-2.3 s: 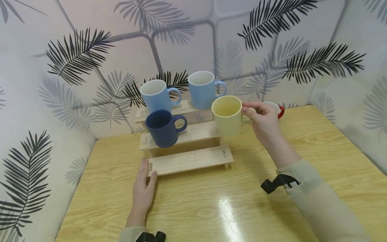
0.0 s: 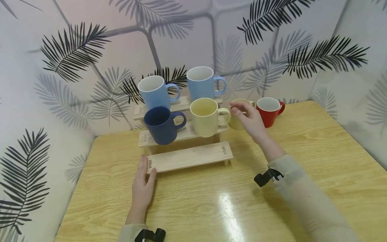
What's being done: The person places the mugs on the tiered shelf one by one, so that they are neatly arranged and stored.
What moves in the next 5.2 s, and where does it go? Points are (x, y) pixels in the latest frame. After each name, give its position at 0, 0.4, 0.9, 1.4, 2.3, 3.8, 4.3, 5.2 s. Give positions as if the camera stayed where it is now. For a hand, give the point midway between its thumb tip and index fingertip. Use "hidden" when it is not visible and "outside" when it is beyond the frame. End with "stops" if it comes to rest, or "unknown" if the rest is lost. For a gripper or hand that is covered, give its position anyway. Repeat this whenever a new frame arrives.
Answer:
pale yellow mug: (238, 114) (238, 114) (239, 113) (238, 113) (237, 117) (245, 120) (245, 119) (254, 126)
right hand: (230, 108) (239, 109) (243, 107) (238, 111) (241, 115) (248, 122) (248, 120) (258, 120)

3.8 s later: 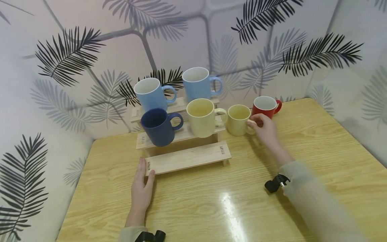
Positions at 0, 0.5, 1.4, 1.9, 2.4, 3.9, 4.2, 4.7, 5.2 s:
pale yellow mug: (238, 120) (238, 120) (246, 127) (243, 138) (211, 151) (162, 159) stops
right hand: (246, 121) (245, 119) (255, 119) (255, 130) (225, 140) (177, 147) stops

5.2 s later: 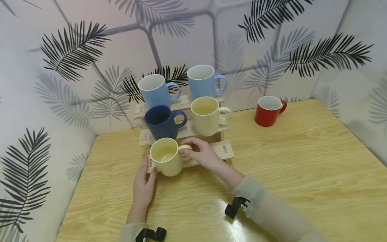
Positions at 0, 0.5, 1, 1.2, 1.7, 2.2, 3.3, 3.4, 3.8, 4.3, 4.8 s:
right hand: (182, 146) (192, 148) (212, 154) (224, 154) (250, 140) (262, 120) (272, 106) (271, 107) (270, 109) (268, 113) (268, 115)

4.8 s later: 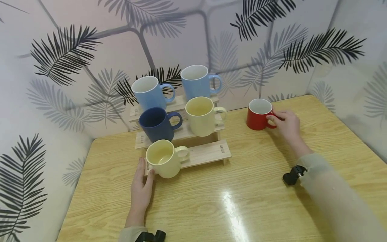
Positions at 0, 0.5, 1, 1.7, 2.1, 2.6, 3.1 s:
red mug with white interior: (259, 114) (259, 115) (255, 121) (246, 130) (231, 139) (212, 147) (207, 148)
right hand: (264, 113) (263, 113) (259, 115) (255, 122) (241, 129) (223, 137) (218, 138)

